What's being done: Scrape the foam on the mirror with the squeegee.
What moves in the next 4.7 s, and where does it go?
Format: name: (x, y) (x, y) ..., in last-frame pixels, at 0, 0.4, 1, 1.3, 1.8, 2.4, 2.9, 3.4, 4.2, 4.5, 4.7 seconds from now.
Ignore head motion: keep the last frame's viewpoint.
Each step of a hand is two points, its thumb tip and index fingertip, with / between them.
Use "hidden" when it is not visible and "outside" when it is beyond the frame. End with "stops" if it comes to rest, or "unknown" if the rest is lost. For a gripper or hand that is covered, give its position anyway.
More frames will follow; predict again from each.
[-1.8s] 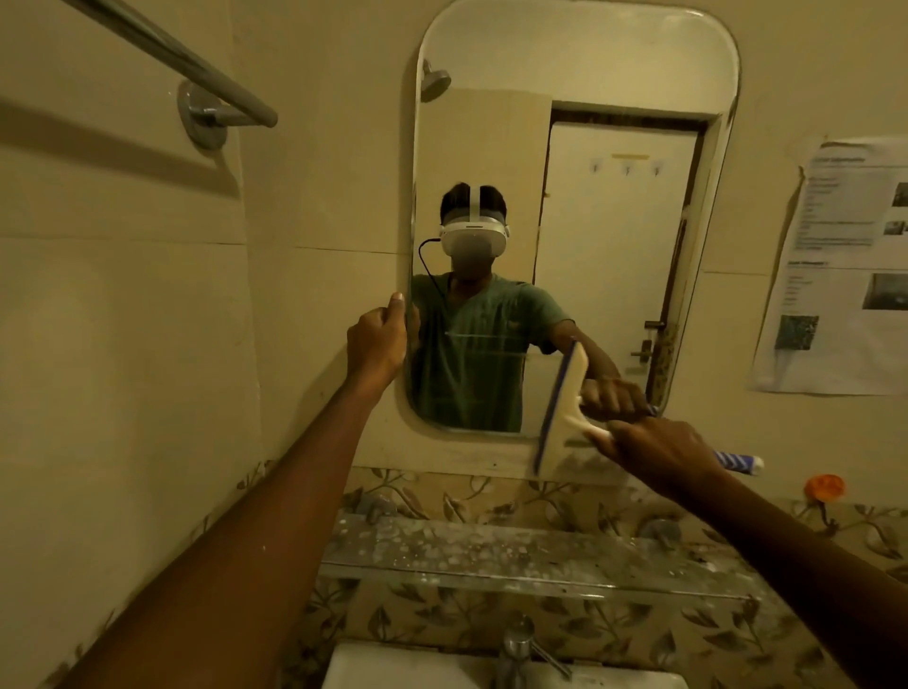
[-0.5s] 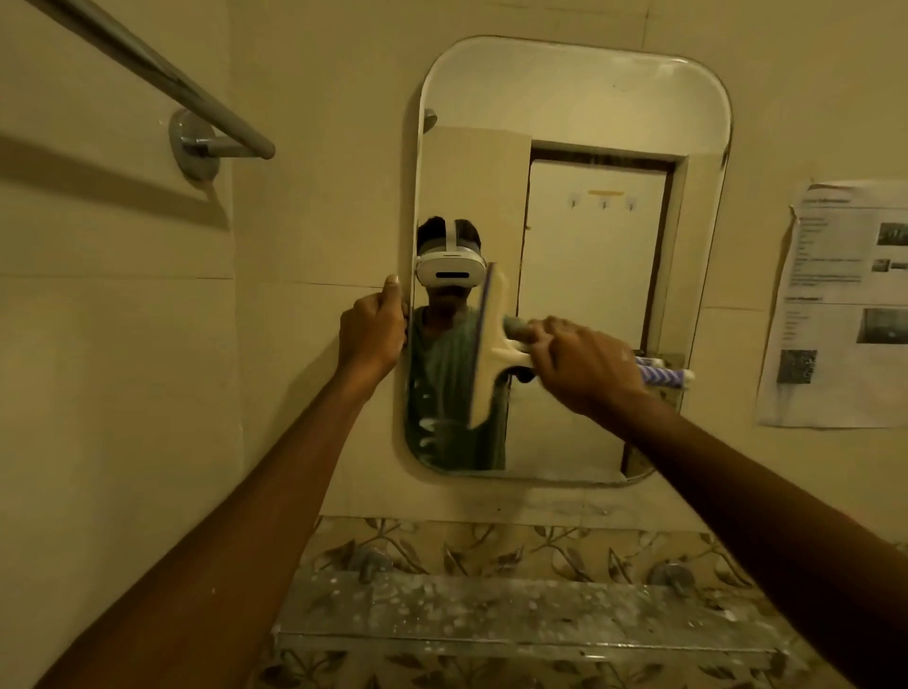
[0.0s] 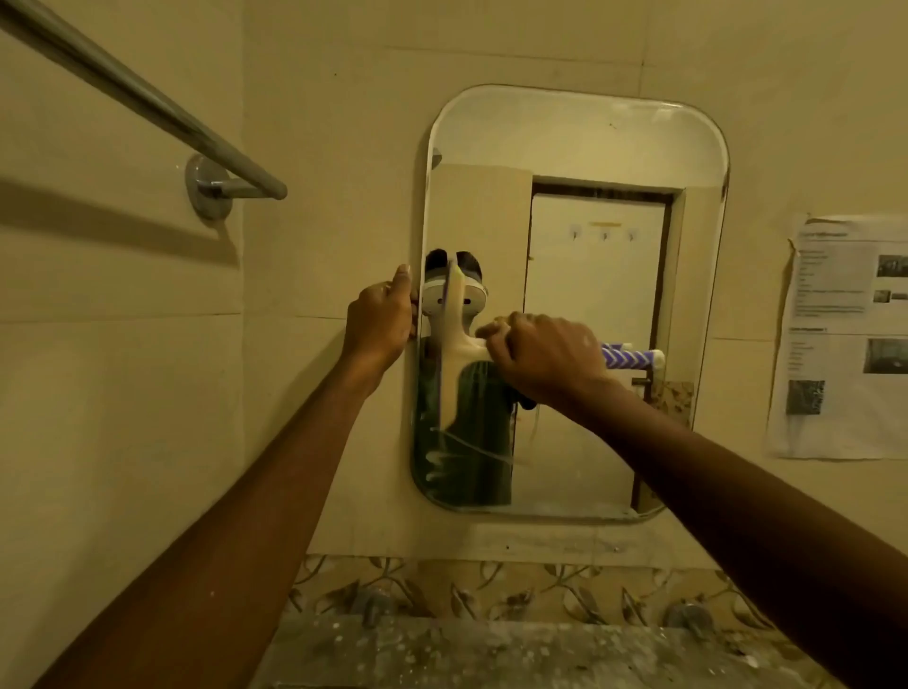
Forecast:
white squeegee with blue striped handle: (508, 351) (612, 353) (597, 275) (587, 259) (642, 213) (629, 169) (726, 179) (684, 302) (685, 308) (709, 167) (673, 309)
left hand: (405, 261)/(420, 308) (405, 265)/(420, 304) (402, 221)/(425, 264) (402, 205)/(422, 248) (411, 192)/(425, 236) (420, 181)/(427, 222) (422, 188)/(426, 228) (421, 190)/(425, 235) (425, 189)/(426, 241) (422, 191)/(422, 237) (417, 194)/(418, 236)
right hand: (490, 330)/(500, 340) (606, 327)/(614, 338) (581, 263)/(599, 280) (577, 237)/(601, 268) (645, 198)/(669, 226) (622, 150)/(641, 174) (720, 127)/(695, 180) (666, 277)/(667, 289) (659, 256)/(651, 299) (698, 97)/(684, 152) (662, 271)/(648, 305)

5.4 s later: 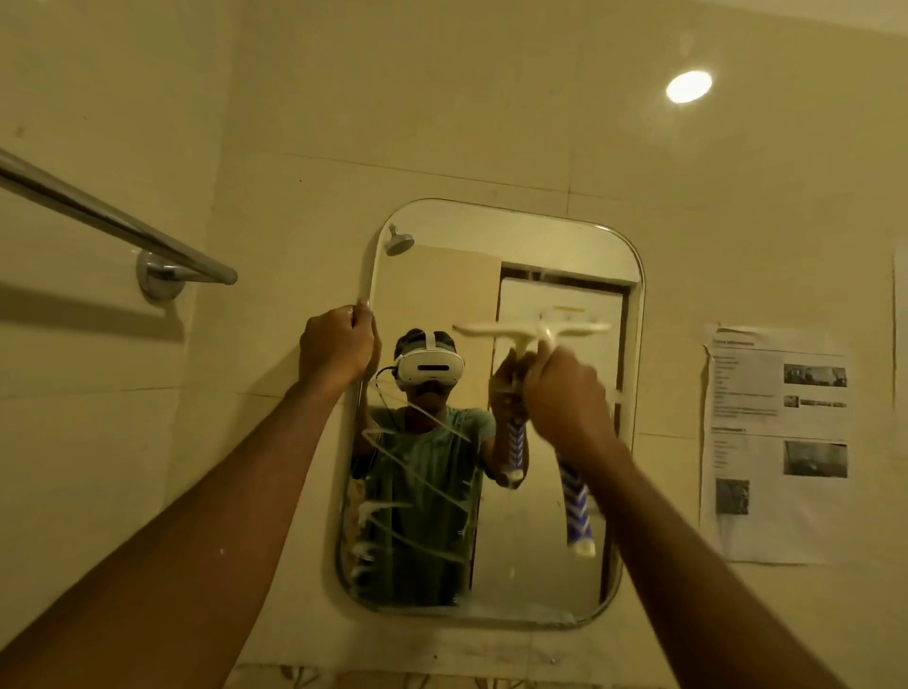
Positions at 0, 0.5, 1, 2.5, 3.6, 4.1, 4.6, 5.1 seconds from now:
white squeegee with blue striped handle: (555, 391) (611, 394) (587, 386) (563, 435) (577, 506) (504, 491) (447, 448) (452, 428)
left hand: (361, 296)/(360, 327) (360, 314)/(362, 351) (360, 330)/(363, 368) (358, 329)/(357, 359) (349, 330)/(354, 378) (340, 329)/(355, 369) (330, 324)/(366, 376) (331, 334)/(362, 375)
right hand: (527, 348)/(527, 370) (597, 334)/(583, 372) (574, 327)/(562, 368) (547, 375)/(534, 416) (569, 457)/(551, 496) (494, 446)/(481, 473) (426, 398)/(423, 425) (440, 367)/(435, 398)

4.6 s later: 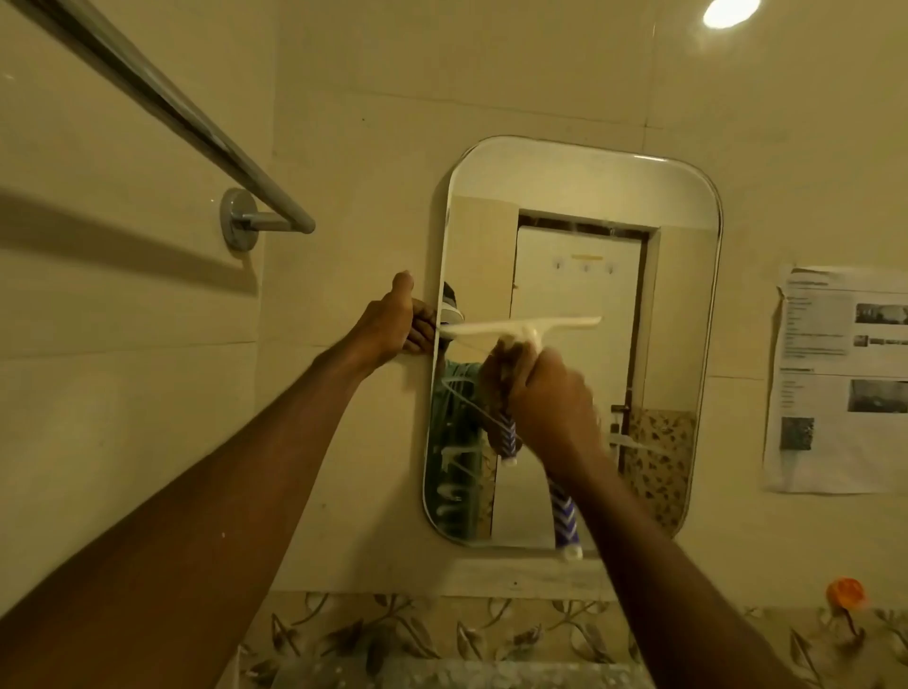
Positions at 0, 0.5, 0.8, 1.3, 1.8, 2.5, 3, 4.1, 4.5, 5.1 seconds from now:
white squeegee with blue striped handle: (541, 392) (547, 372) (523, 495) (532, 482) (586, 482) (644, 565) (674, 551) (549, 573) (540, 463) (519, 505)
left hand: (407, 273)/(442, 326) (408, 284)/(436, 325) (411, 284)/(433, 328) (416, 295)/(435, 329) (422, 349)/(427, 384) (418, 389)/(421, 427) (419, 390)/(424, 426) (415, 395)/(422, 430) (401, 379)/(427, 424) (406, 379)/(427, 425)
right hand: (517, 344)/(513, 371) (535, 312)/(525, 345) (491, 466)/(495, 471) (502, 457)/(505, 464) (575, 435)/(562, 461) (634, 522)/(620, 551) (664, 509)/(646, 535) (541, 533)/(524, 563) (530, 425)/(515, 449) (501, 470)/(495, 492)

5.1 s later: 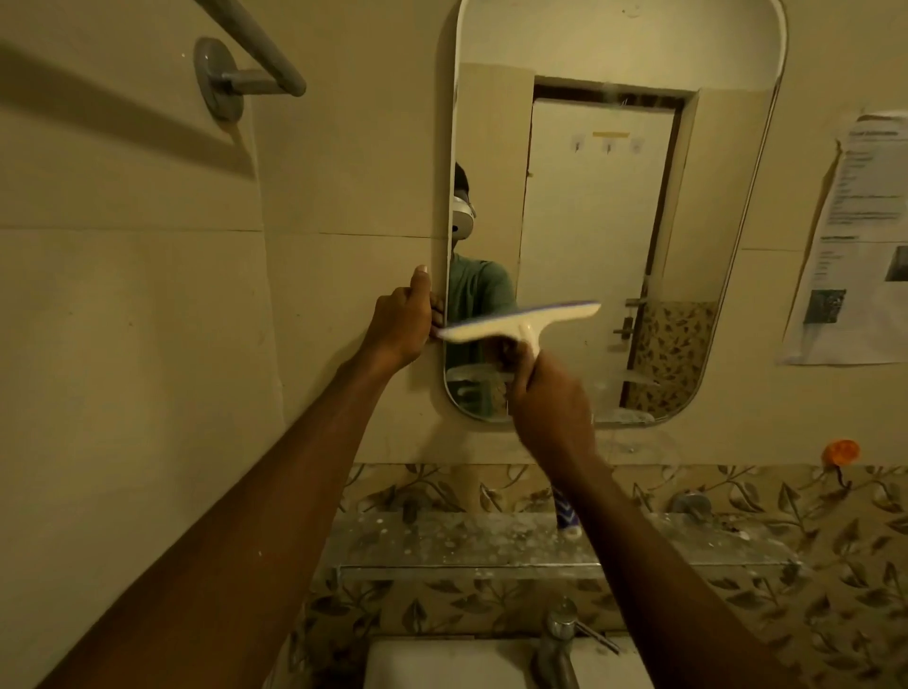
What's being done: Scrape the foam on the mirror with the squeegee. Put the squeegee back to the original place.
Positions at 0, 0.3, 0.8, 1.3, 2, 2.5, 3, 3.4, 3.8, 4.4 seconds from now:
white squeegee with blue striped handle: (538, 381) (537, 438) (515, 418) (611, 430) (624, 441) (623, 428) (713, 458) (738, 484) (754, 535) outside
left hand: (421, 264)/(445, 311) (433, 277)/(445, 313) (429, 298)/(448, 324) (435, 302)/(445, 318) (437, 305)/(437, 315) (433, 311)/(438, 318) (437, 328)/(441, 337) (480, 376)/(451, 363) (602, 455)/(583, 425) outside
right hand: (520, 350)/(514, 371) (513, 429)/(522, 443) (489, 411)/(509, 416) (581, 420)/(592, 433) (589, 438)/(602, 449) (607, 404)/(614, 436) (699, 434)/(709, 470) (724, 457)/(721, 472) (736, 485)/(738, 523) outside

